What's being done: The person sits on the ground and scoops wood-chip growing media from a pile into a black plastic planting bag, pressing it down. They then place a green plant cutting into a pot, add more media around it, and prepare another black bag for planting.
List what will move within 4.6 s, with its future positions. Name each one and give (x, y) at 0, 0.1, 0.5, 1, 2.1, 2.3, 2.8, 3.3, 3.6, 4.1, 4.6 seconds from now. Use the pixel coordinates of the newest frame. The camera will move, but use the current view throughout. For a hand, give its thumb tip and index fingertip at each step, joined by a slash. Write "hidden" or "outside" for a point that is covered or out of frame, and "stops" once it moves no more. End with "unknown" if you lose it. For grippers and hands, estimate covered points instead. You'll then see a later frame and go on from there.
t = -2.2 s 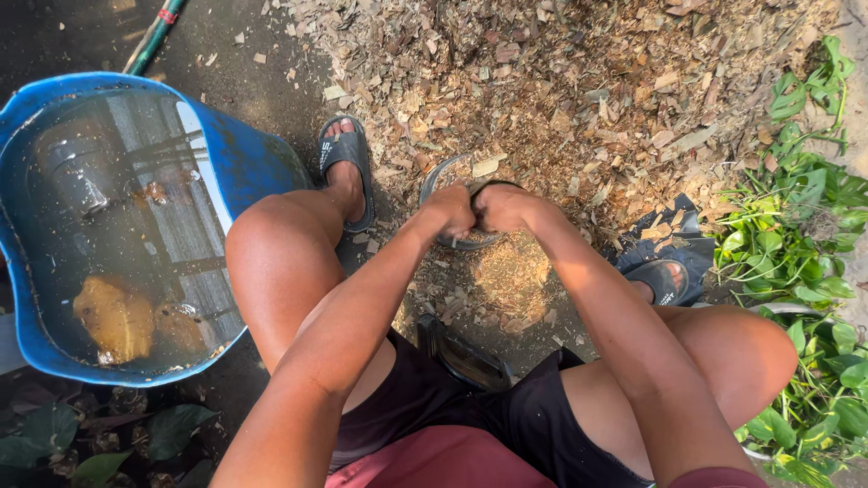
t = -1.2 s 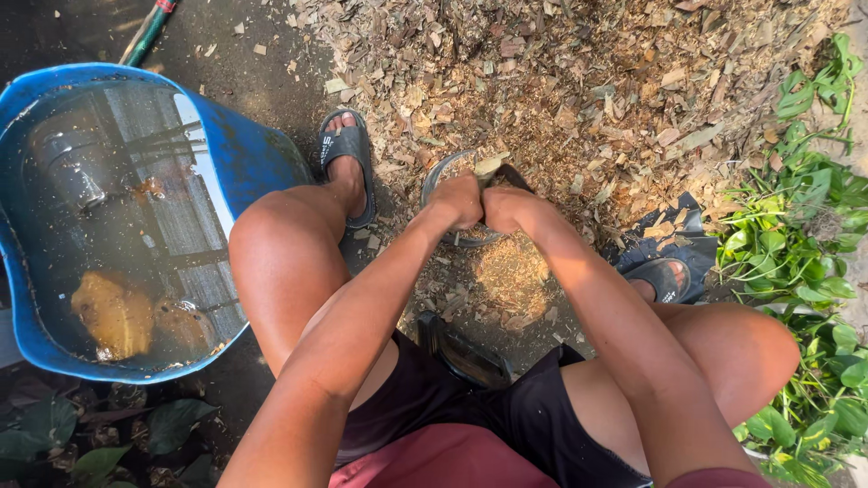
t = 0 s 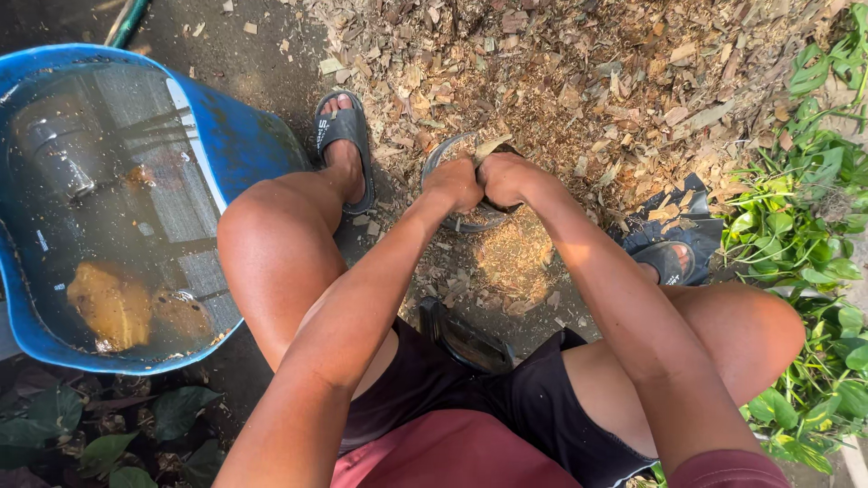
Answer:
handful of wood-chip media: hidden hidden hidden hidden hidden hidden (670, 202) (596, 163) (518, 163) hidden hidden
left hand: (474, 187)/(461, 166) (469, 195)/(463, 161) (485, 192)/(466, 174) (495, 199)/(464, 155) (467, 243)/(491, 204) (473, 246)/(494, 203) (473, 218)/(484, 191) (467, 202)/(481, 188) (471, 191)/(468, 199) (470, 186)/(471, 193) (464, 182)/(465, 187)
right hand: (495, 191)/(490, 191) (501, 201)/(493, 199) (504, 183)/(495, 186) (501, 202)/(483, 182) (553, 174)/(583, 153) (594, 153)/(603, 140) (676, 140)/(679, 142) (609, 124)/(599, 123) (512, 143)/(514, 137) (480, 196)/(478, 193) (498, 188)/(483, 179)

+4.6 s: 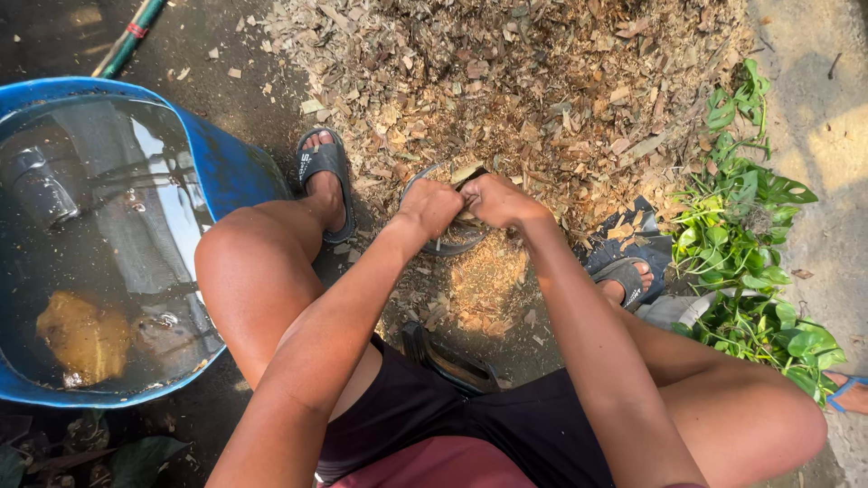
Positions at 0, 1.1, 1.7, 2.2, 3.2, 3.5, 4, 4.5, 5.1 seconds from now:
green plant cutting: hidden hidden hidden hidden hidden hidden hidden (762, 419) (737, 205)
left hand: (441, 209)/(441, 213) (439, 212)/(443, 215) (480, 212)/(482, 174) (452, 191)/(454, 142) (445, 196)/(452, 147) (453, 196)/(460, 147) (448, 198)/(453, 147) (458, 200)/(462, 148) (597, 233)/(609, 204)
right hand: (473, 211)/(459, 204) (464, 206)/(455, 200) (653, 176)/(667, 132) (783, 402)/(787, 400) (771, 370)/(774, 367) (818, 383)/(822, 388) (727, 391)/(734, 380) (793, 403)/(803, 400) (750, 218)/(751, 208)

